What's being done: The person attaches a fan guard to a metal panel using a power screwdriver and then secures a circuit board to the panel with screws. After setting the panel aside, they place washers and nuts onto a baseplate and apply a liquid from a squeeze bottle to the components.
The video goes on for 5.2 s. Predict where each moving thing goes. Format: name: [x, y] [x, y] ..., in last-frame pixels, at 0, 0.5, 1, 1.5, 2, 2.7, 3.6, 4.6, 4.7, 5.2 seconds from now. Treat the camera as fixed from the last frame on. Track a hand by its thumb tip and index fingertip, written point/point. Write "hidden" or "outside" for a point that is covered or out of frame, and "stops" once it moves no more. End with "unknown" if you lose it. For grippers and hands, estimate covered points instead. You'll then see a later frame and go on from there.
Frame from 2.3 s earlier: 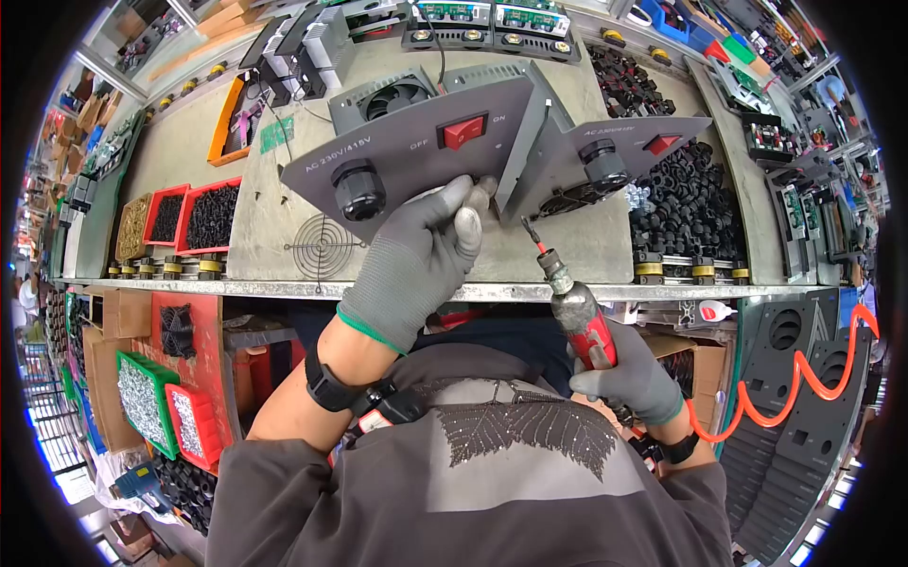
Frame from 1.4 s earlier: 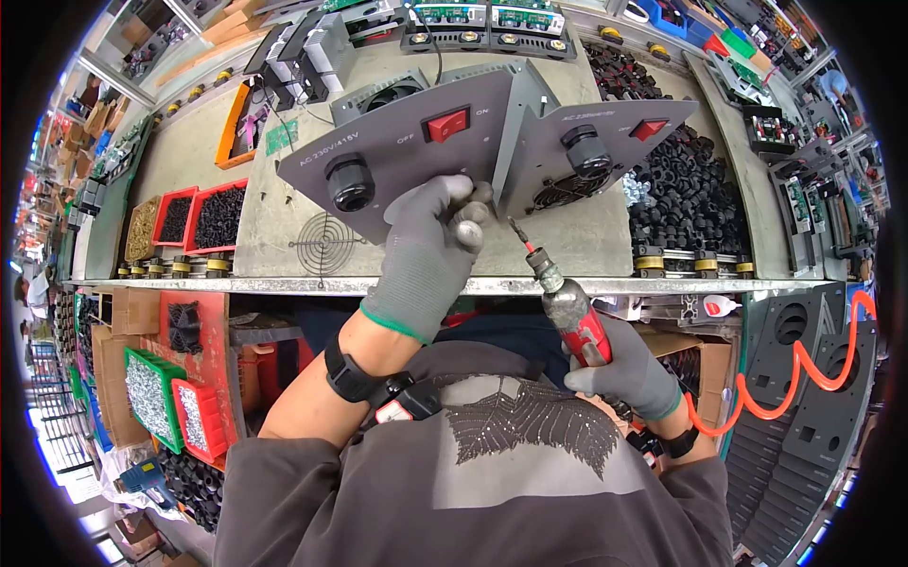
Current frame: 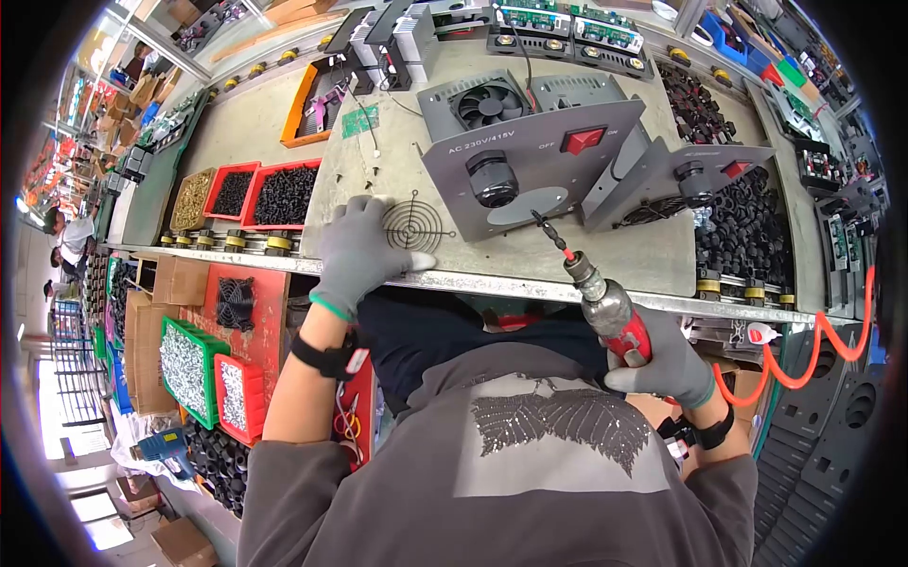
red and silver power screwdriver: [611, 315] [654, 317] [631, 300] [629, 291] [623, 302] [633, 295] [633, 306] [645, 324] [642, 312] [627, 290]
round black wire fan guard: [413, 227] [491, 265] [553, 203] [537, 195] [538, 205] [546, 202] hidden hidden hidden hidden
black square cooling fan: [487, 105] [487, 105] [487, 105] [487, 105] [502, 119] [504, 123] [525, 169] [519, 156] [514, 152] [529, 186]
left hand: [420, 256]/[381, 196] [468, 276]/[471, 233] [541, 227]/[543, 191] [486, 229]/[438, 197] [499, 104]/[515, 98] [501, 106]/[522, 83] [521, 145]/[538, 131] [477, 175]/[513, 157] [455, 210]/[506, 163] [506, 220]/[513, 185]
right hand: [611, 387]/[604, 341] [640, 388]/[646, 352] [624, 369]/[637, 341] [625, 361]/[623, 344] [611, 360]/[614, 322] [626, 369]/[625, 344] [611, 366]/[617, 330] [615, 366]/[626, 337] [615, 367]/[624, 339] [607, 356]/[618, 336]

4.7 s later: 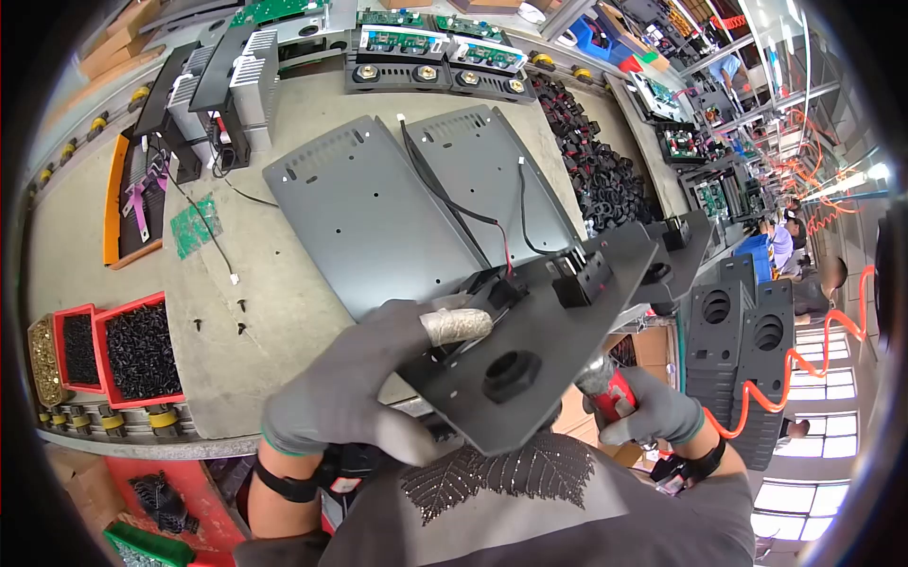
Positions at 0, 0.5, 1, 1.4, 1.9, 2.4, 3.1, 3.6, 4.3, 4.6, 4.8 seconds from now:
red and silver power screwdriver: [606, 387] [594, 379] [509, 402] [447, 418] [440, 424] [439, 429] [484, 445] [579, 419] [574, 410] [566, 383] [535, 361]
gray L-shaped metal panel with red switch: [532, 333] [496, 294] [494, 304] [494, 304] [494, 304] [494, 304] [494, 304] [496, 299] [476, 287] [452, 276] [460, 321]
left hand: [459, 419]/[478, 319] [454, 350]/[457, 313] [241, 343]/[230, 321] [309, 419]/[296, 383] [341, 427]/[336, 401] [341, 435]/[332, 412] [342, 501]/[284, 422] [464, 344]/[393, 299] [454, 347]/[408, 308] [420, 344]/[351, 290] [435, 375]/[354, 312]
right hand: [606, 443]/[595, 411] [600, 442]/[591, 413] [541, 440]/[530, 419] [497, 454]/[469, 423] [488, 459]/[461, 428] [488, 464]/[456, 432] [526, 472]/[499, 438] [603, 463]/[580, 427] [582, 460]/[564, 420] [572, 439]/[556, 378] [530, 418]/[530, 346]

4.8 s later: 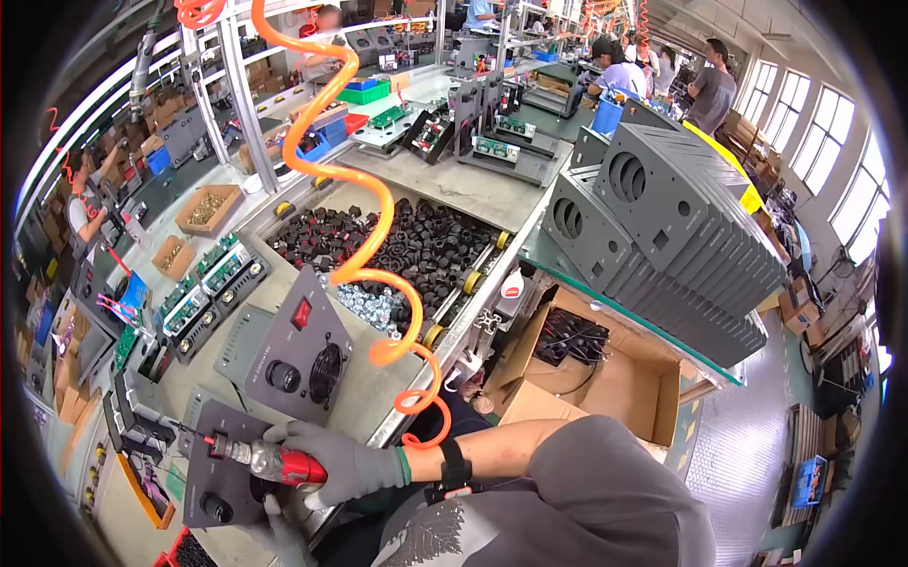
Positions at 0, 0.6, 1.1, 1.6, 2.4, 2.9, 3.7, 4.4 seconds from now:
red and silver power screwdriver: [284, 464] [285, 462] [278, 463] [345, 464] [347, 486] [339, 492] [331, 501] [331, 514]
gray L-shaped metal panel with red switch: [224, 465] [224, 471] [224, 469] [223, 439] [222, 437] [222, 438] [230, 440] [230, 440]
left hand: [266, 496]/[221, 482] [261, 504]/[221, 490] [274, 489]/[230, 479] [264, 469]/[233, 460] [274, 461]/[253, 463] [274, 461]/[251, 464] [199, 527]/[189, 518] [252, 527]/[262, 515]
right hand: [313, 499]/[279, 456] [309, 500]/[270, 446] [297, 501]/[266, 445] [381, 502]/[361, 477] [382, 518]/[381, 494] [369, 523]/[374, 511] [377, 526]/[371, 514] [381, 533]/[374, 522]

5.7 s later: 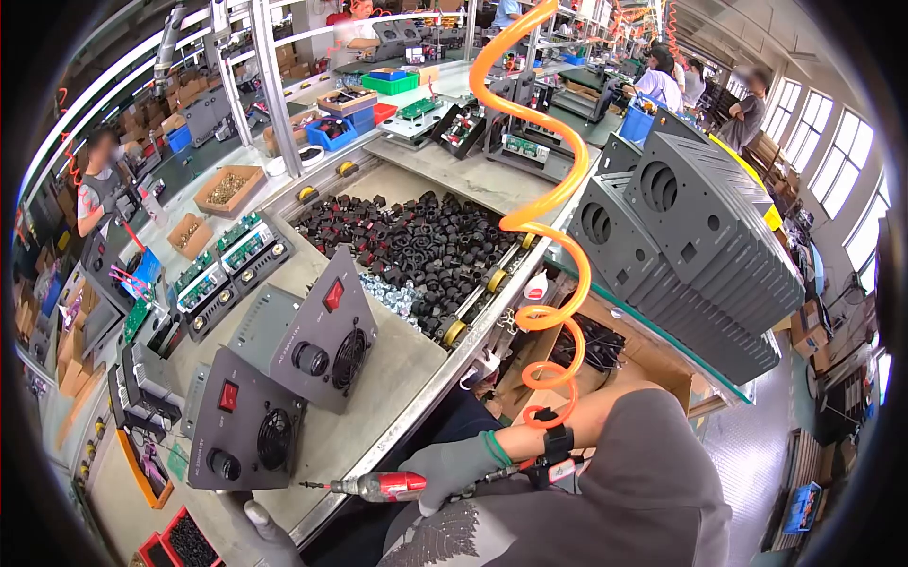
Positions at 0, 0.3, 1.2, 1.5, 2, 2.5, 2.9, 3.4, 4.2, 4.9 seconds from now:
red and silver power screwdriver: [387, 486] [390, 487] [380, 487] [371, 484] [356, 489] [365, 497] [354, 499] [352, 507] [360, 505] [359, 503]
left hand: [245, 497]/[223, 469] [247, 481]/[238, 457] [256, 477]/[250, 460] [254, 476]/[245, 457] [254, 471]/[247, 457] [216, 488]/[203, 473] [231, 514]/[223, 503] [253, 502]/[277, 502] [265, 505]/[289, 507] [263, 501]/[277, 502]
right hand: [432, 512]/[419, 497] [430, 513]/[419, 495] [411, 515]/[403, 495] [401, 515]/[386, 494] [382, 520]/[385, 507] [409, 522]/[397, 505] [401, 524]/[386, 509] [400, 527]/[387, 513] [408, 527]/[393, 507] [406, 524]/[389, 505]

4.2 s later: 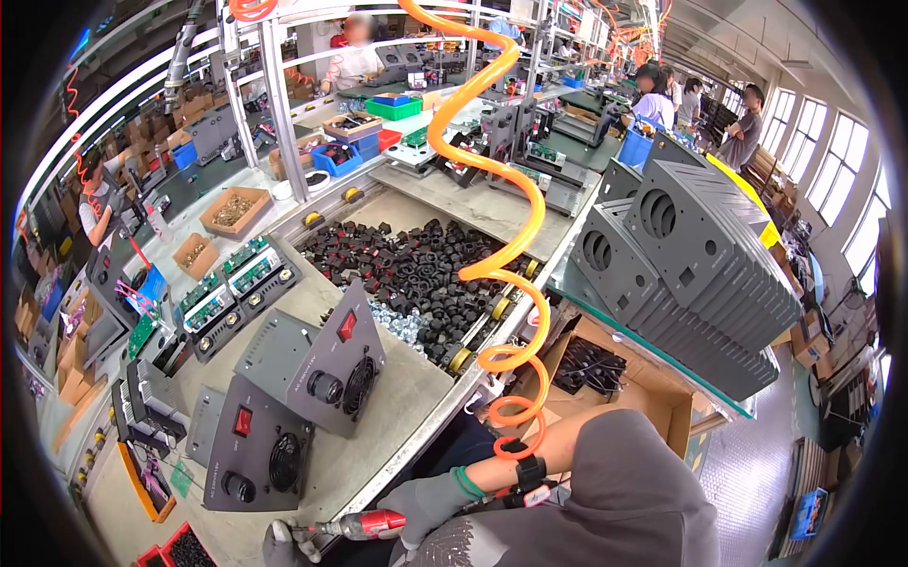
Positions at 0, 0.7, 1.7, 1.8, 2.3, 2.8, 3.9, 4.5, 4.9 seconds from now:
red and silver power screwdriver: [369, 524] [368, 522] [371, 522] [372, 522] [370, 523] [395, 499] [376, 462] [396, 429] [375, 433]
left hand: [273, 523]/[298, 526] [270, 520]/[283, 521] [274, 518]/[300, 526] [275, 519]/[301, 526] [271, 518]/[294, 521] [248, 535]/[249, 522] [294, 501]/[289, 493] [217, 544]/[201, 528] [236, 517]/[212, 486]
right hand: [416, 545]/[401, 526] [414, 543]/[397, 525] [416, 544]/[395, 524] [416, 544]/[396, 525] [417, 545]/[396, 525] [426, 528]/[409, 502] [395, 491]/[399, 476] [431, 437]/[402, 414] [406, 435]/[366, 418]

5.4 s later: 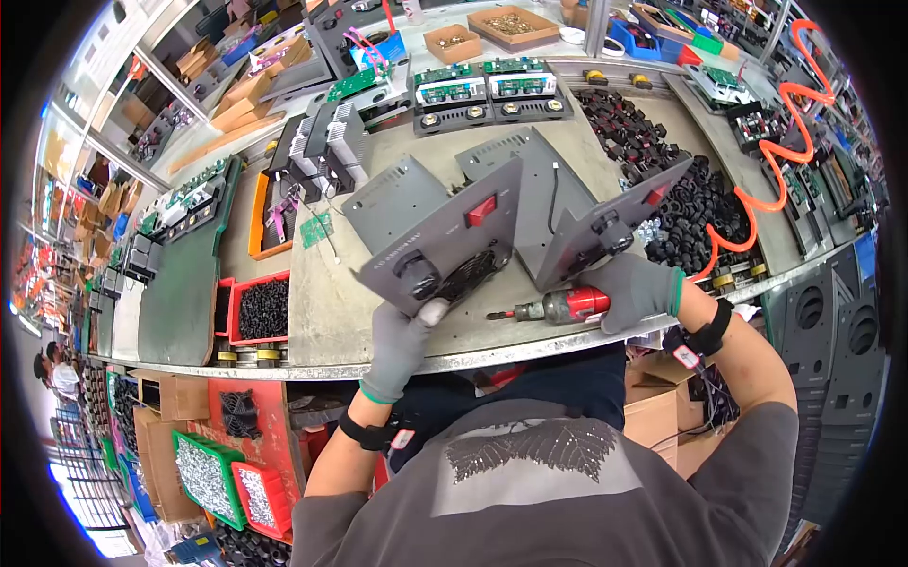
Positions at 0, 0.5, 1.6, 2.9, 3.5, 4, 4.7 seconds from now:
red and silver power screwdriver: [572, 305] [570, 307] [762, 226] [570, 201] [585, 185] stops
gray L-shaped metal panel with red switch: [443, 241] [305, 262] [331, 221] stops
gray L-shaped metal panel with red switch: [603, 227] [603, 227] [531, 199] [455, 209] stops
round black wire fan guard: [467, 276] hidden hidden [295, 246] stops
left hand: [447, 306]/[438, 286] [270, 284]/[287, 276] [470, 220]/[523, 202] [164, 374]/[168, 370] [224, 515]/[220, 508] [257, 502]/[252, 495] [243, 509]/[237, 502]
right hand: [609, 325]/[582, 293] [610, 331]/[587, 298] [734, 299]/[726, 227] [585, 249]/[573, 188] [596, 228]/[588, 168] stops

